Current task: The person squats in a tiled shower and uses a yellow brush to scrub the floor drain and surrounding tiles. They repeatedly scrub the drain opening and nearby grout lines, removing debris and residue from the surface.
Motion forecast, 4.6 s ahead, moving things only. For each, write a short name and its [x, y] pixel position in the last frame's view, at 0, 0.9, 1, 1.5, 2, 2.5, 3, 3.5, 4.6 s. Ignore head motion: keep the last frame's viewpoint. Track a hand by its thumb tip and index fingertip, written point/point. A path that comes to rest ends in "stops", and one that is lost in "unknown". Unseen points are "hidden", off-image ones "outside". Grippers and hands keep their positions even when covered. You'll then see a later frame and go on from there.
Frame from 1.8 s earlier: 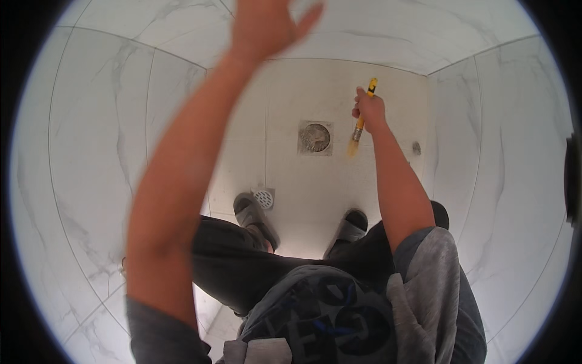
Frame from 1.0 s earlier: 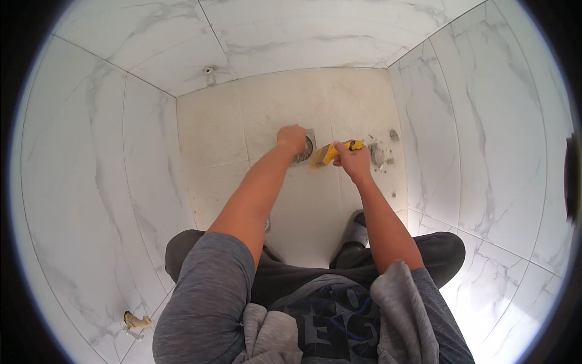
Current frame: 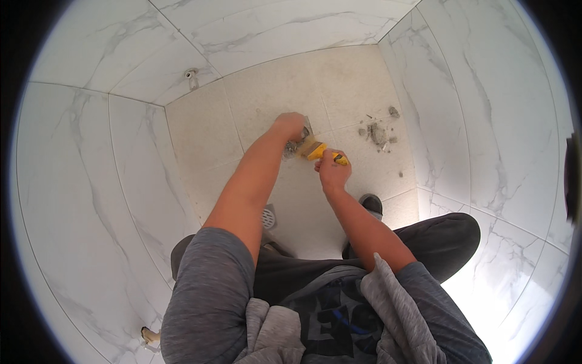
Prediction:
yellow-handled paintbrush: [322, 152] [300, 156] [293, 162] [294, 161] [286, 171] [286, 167] [331, 171] [316, 95] [297, 135]
left hand: [294, 141]/[294, 131] [294, 141]/[293, 131] [293, 142]/[292, 131] [294, 141]/[290, 132] [292, 142]/[290, 133] [291, 141]/[290, 131] [297, 137]/[292, 135] [306, 133]/[310, 135] [308, 133]/[309, 130]
right hand: [326, 150]/[325, 152] [301, 155]/[301, 155] [299, 159]/[298, 159] [296, 166]/[299, 160] [294, 194]/[286, 179] [286, 191]/[279, 175] [341, 188]/[335, 178] [323, 92]/[319, 91] [288, 123]/[296, 126]

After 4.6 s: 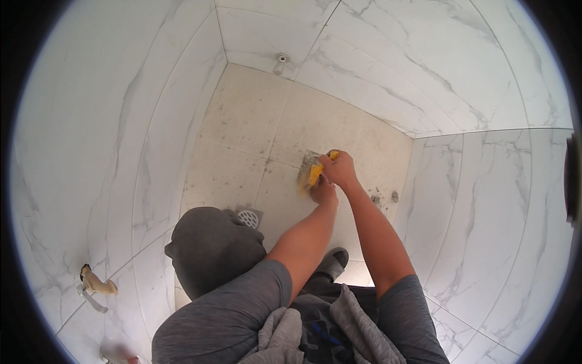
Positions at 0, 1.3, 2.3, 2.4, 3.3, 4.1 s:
yellow-handled paintbrush: [317, 169] [318, 167] [357, 169] [355, 178] [349, 186] [349, 186]
left hand: [323, 173]/[324, 170] [322, 176]/[318, 168] [313, 171]/[316, 171] [313, 171]/[316, 171] [306, 166]/[304, 163] [305, 164]/[302, 163]
right hand: [322, 156]/[326, 163] [332, 164]/[332, 162] [352, 190]/[353, 182] [349, 201]/[350, 192] [314, 177]/[313, 174] [317, 180]/[316, 177]

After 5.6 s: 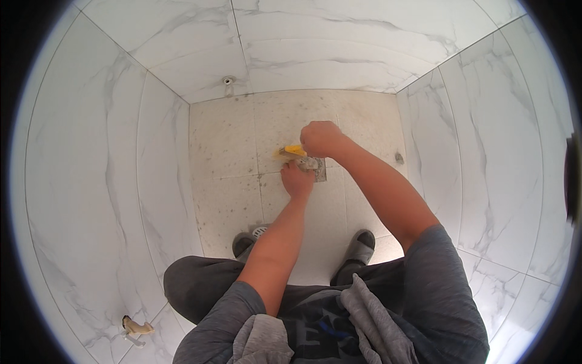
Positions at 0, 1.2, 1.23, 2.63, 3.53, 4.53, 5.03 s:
yellow-handled paintbrush: [297, 150] [316, 146] [311, 146] [341, 171] [335, 171] [338, 139] [331, 163]
right hand: [312, 145]/[314, 145] [326, 147]/[330, 148] [323, 148]/[327, 149] [342, 155]/[342, 154] [345, 165]/[346, 164] [342, 153]/[342, 153] [338, 158]/[339, 160]

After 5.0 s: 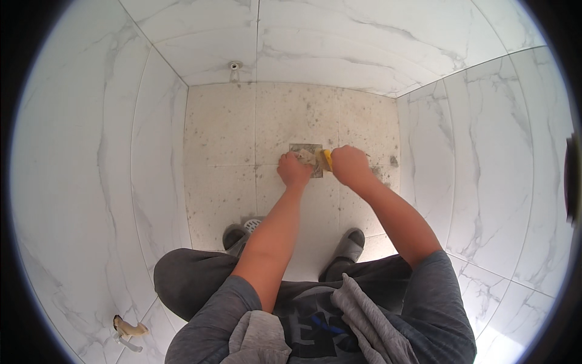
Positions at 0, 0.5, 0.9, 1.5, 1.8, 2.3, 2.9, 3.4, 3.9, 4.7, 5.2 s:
yellow-handled paintbrush: [329, 160] [319, 141] [318, 140] [305, 129] [306, 138] [284, 142] [303, 139] [307, 141] [319, 145] [327, 148] [311, 144]
left hand: [308, 164]/[296, 155] [308, 165]/[298, 156] [309, 165]/[297, 156] [308, 167]/[299, 156] [309, 167]/[299, 157] [309, 166]/[306, 157] [310, 167]/[309, 161] [311, 169]/[310, 162] [308, 167]/[307, 162] stops
right hand: [337, 156]/[338, 157] [331, 149]/[328, 147] [331, 146]/[329, 143] [324, 134]/[319, 131] [322, 139]/[315, 136] [305, 137]/[297, 135] [316, 137]/[313, 135] [315, 137]/[316, 136] [332, 141]/[328, 139] [337, 151]/[337, 146] [323, 142]/[325, 142]

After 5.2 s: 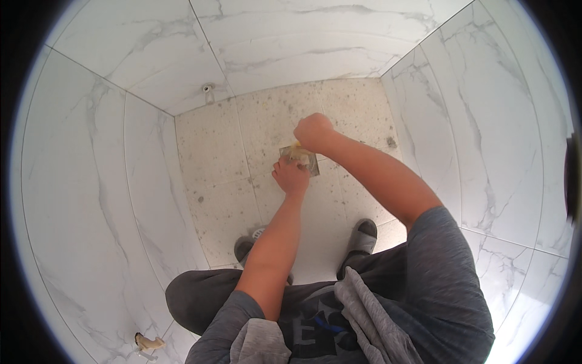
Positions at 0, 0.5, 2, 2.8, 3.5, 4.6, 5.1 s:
yellow-handled paintbrush: [298, 145] [326, 158] [311, 178] [297, 189] [290, 165] [303, 170] [293, 162]
left hand: [300, 168]/[298, 164] [300, 167]/[298, 164] [291, 155]/[288, 156] [286, 156]/[288, 154] [312, 152]/[303, 155] [320, 169]/[316, 164] [330, 163]/[310, 163]
right hand: [309, 140]/[311, 139] [328, 145]/[328, 144] [322, 180]/[327, 180] [309, 189]/[314, 190] [297, 167]/[301, 168] [303, 166]/[305, 161] [288, 155]/[292, 151]

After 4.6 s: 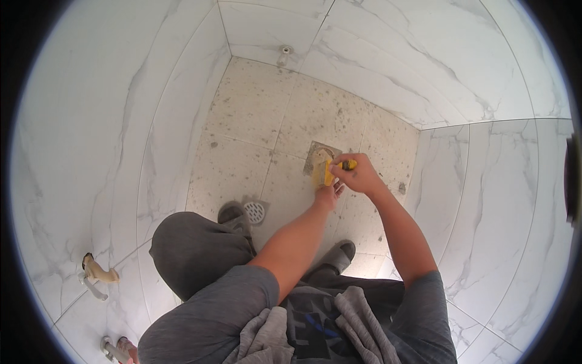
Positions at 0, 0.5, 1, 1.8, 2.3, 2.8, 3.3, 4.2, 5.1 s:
yellow-handled paintbrush: [330, 170] [319, 159] [318, 162] [322, 156] [340, 148] [350, 146] [351, 156] [348, 148] [341, 152]
left hand: [332, 177]/[330, 171] [345, 177]/[326, 168] [343, 183]/[328, 168] [339, 182]/[321, 165] [320, 169]/[327, 166] [318, 164]/[321, 167] [320, 167]/[321, 168] [316, 162]/[313, 164] [319, 165]/[315, 153]
right hand: [333, 166]/[335, 163] [320, 150]/[324, 149] [321, 155]/[321, 151] [328, 153]/[330, 150] [337, 151]/[341, 150] [341, 167]/[343, 151] [352, 169]/[348, 159] [348, 159]/[349, 152] [341, 156]/[348, 154]

